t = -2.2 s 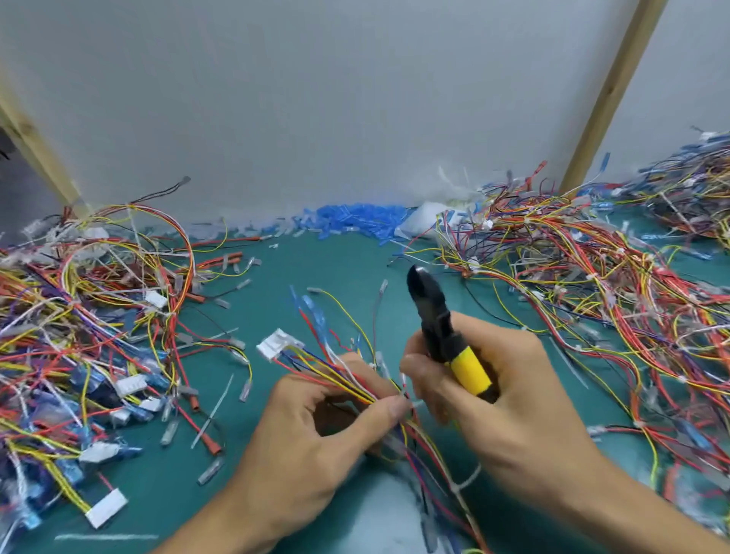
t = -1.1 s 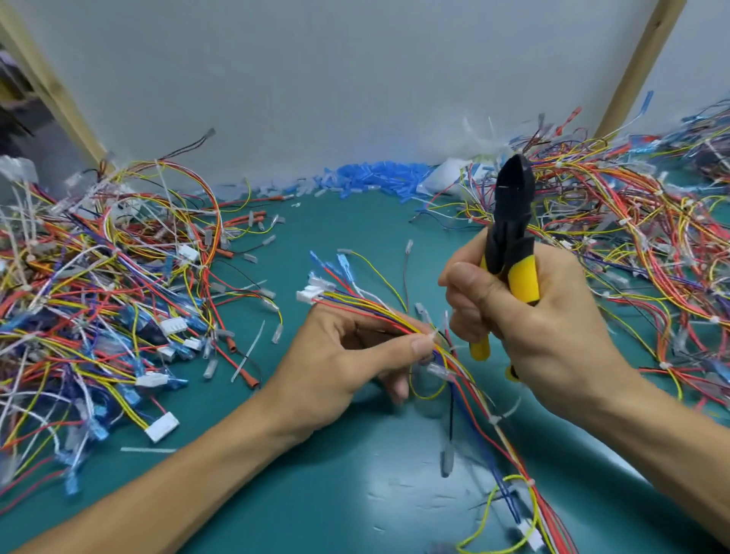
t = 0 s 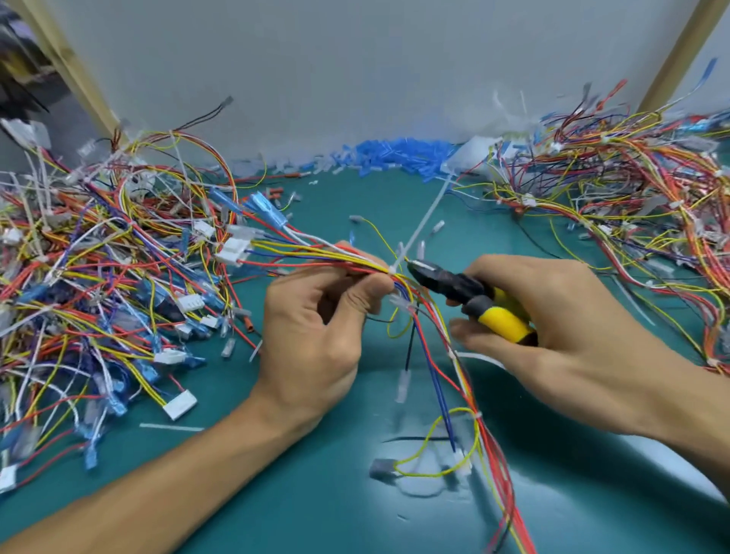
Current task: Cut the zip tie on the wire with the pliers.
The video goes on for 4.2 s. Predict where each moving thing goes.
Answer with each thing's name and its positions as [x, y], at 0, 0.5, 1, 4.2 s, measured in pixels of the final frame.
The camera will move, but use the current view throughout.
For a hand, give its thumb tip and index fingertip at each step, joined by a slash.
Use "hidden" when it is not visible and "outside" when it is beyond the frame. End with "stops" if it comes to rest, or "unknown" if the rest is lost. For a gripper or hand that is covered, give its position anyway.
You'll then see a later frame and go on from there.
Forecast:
multicolored wire bundle with zip ties: [424, 304] [438, 309] [437, 316] [451, 331]
left hand: [389, 265]/[395, 288] [399, 270]/[404, 299] [399, 269]/[400, 299] [422, 273]/[400, 273]

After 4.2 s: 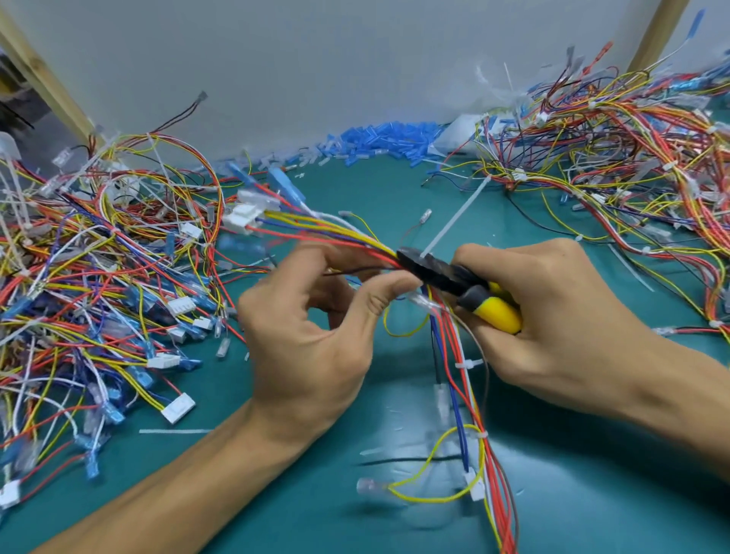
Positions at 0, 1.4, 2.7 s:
multicolored wire bundle with zip ties: [440, 313] [440, 322] [404, 322]
left hand: [407, 256]/[383, 258] [463, 315]/[393, 250] [428, 284]/[380, 251]
right hand: [454, 299]/[480, 311] [473, 314]/[476, 307] [456, 298]/[486, 306]

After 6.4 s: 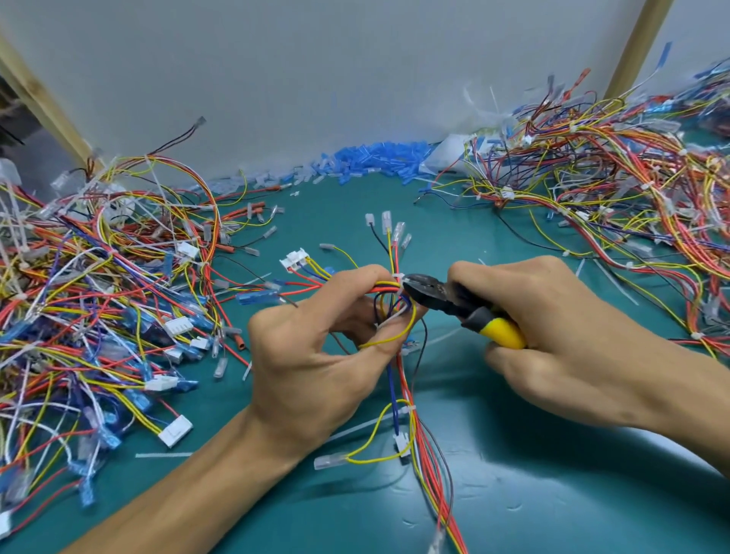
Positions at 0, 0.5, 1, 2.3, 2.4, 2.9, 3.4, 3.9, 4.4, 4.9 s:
black and yellow cutting pliers: [473, 312] [474, 321] [496, 285] [476, 303] [475, 307] [478, 321] [493, 331] [492, 314] [487, 328] [488, 339]
multicolored wire bundle with zip ties: hidden hidden [395, 349] [371, 350] [368, 353] [378, 371] [399, 370] [395, 380] [400, 390] [405, 400]
right hand: [498, 336]/[492, 319] [500, 344]/[498, 332] [504, 331]/[506, 305] [524, 287]/[481, 271] [519, 289]/[476, 275] [479, 350]/[501, 337] [485, 385]/[503, 390] [519, 330]/[514, 326] [511, 346]/[501, 336] [517, 357]/[524, 341]

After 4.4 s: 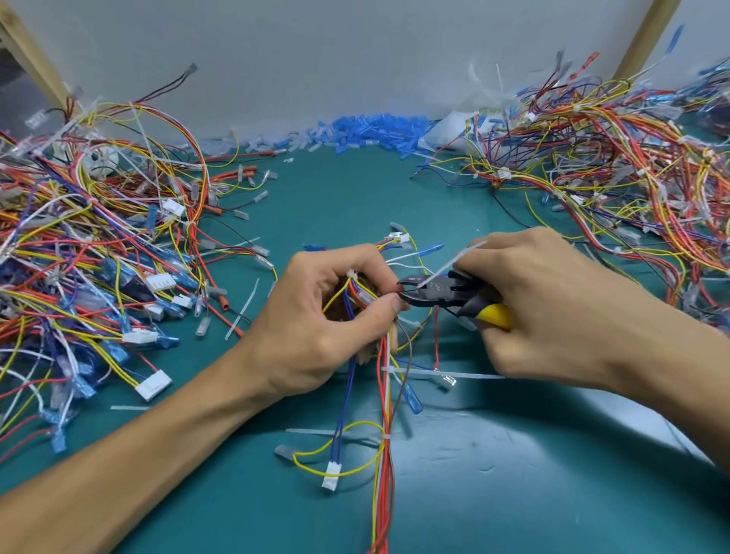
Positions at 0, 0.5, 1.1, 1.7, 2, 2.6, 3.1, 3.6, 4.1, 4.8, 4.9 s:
black and yellow cutting pliers: [474, 299] [474, 310] [470, 310] [467, 316] [468, 318] [481, 281] [478, 293] [478, 302] [475, 296] [495, 251] [491, 253]
multicolored wire bundle with zip ties: [384, 354] [388, 362] [385, 359] [385, 363] [386, 361] [383, 350] [380, 347] [379, 353] [381, 346] [379, 344] [380, 334]
left hand: [398, 297]/[389, 306] [406, 302]/[394, 313] [406, 300]/[390, 310] [399, 305]/[391, 315] [401, 309]/[390, 317] [402, 295]/[388, 307] [395, 292]/[386, 303] [389, 295]/[388, 306] [395, 289]/[384, 301] [394, 285]/[392, 297] [387, 282]/[393, 280]
right hand: [496, 317]/[487, 308] [502, 329]/[509, 313] [487, 327]/[483, 311] [492, 333]/[493, 320] [500, 339]/[496, 322] [490, 302]/[496, 288] [504, 318]/[501, 298] [509, 318]/[510, 302] [496, 308]/[497, 305] [495, 274]/[498, 280] [502, 281]/[487, 274]

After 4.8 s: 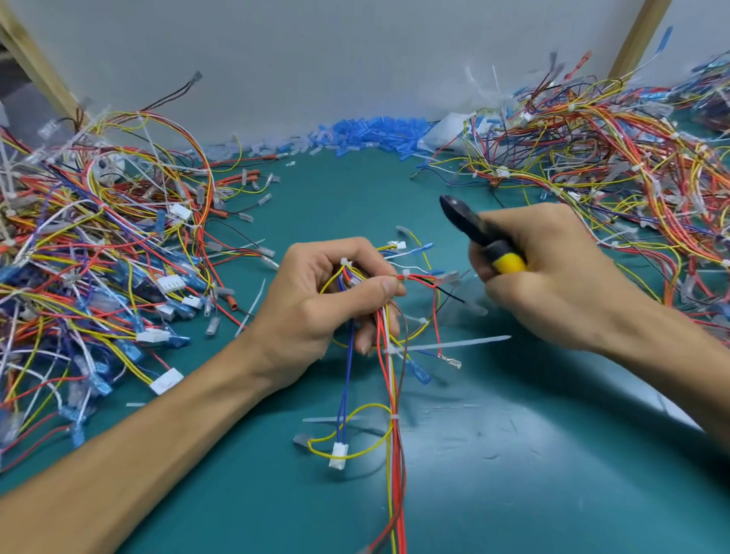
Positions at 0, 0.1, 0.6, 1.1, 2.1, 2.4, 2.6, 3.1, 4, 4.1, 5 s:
black and yellow cutting pliers: [495, 247] [491, 248] [495, 231] [506, 216] [498, 228] [481, 240] [496, 224] [500, 251] [512, 243] [509, 233] [505, 223]
multicolored wire bundle with zip ties: [384, 338] [385, 329] [386, 306] [353, 268] [344, 274] [367, 274] [377, 285] [386, 288] [404, 278] [393, 263] [367, 229]
left hand: [397, 281]/[396, 292] [391, 278]/[397, 277] [374, 293]/[388, 231] [351, 249]/[317, 168] [344, 255]/[308, 172] [368, 262]/[355, 179] [377, 291]/[407, 237] [383, 260]/[355, 284] [396, 267]/[374, 281] [384, 250]/[363, 270] [352, 225]/[345, 243]
right hand: [495, 269]/[499, 274] [503, 276]/[488, 269] [454, 277]/[479, 229] [437, 230]/[475, 235] [444, 248]/[456, 249] [428, 273]/[418, 273] [444, 246]/[453, 261] [447, 257]/[455, 263] [445, 250]/[450, 246] [427, 260]/[457, 242] [425, 284]/[478, 218]

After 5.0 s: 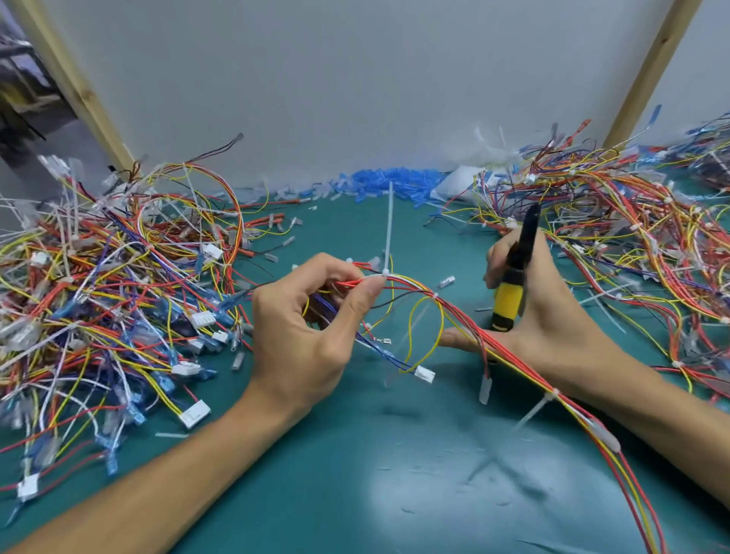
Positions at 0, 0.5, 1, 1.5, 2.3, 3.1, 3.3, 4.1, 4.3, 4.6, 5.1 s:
black and yellow cutting pliers: [513, 278] [509, 260] [503, 266] [460, 271] [477, 292] [465, 301] [461, 306] [460, 313] stops
multicolored wire bundle with zip ties: [388, 279] [391, 283] [406, 298] [399, 294] [389, 288] [394, 300] [395, 304] [399, 310] stops
left hand: [374, 275]/[367, 290] [376, 280]/[370, 291] [391, 290]/[382, 300] [386, 287]/[374, 298] [372, 279]/[362, 288] [384, 289]/[376, 295] [382, 290]/[374, 301] [381, 295]/[368, 311] [380, 296]/[369, 310] [382, 300]/[368, 314] [386, 297]/[372, 312]
right hand: [440, 332]/[488, 270] [453, 348]/[494, 256] [438, 331]/[490, 259] [472, 298]/[447, 271] [510, 340]/[482, 295] [511, 353]/[469, 299] [508, 351]/[462, 302] [507, 355]/[461, 314] [502, 347]/[458, 313] [475, 338]/[467, 329] [464, 333]/[467, 325]

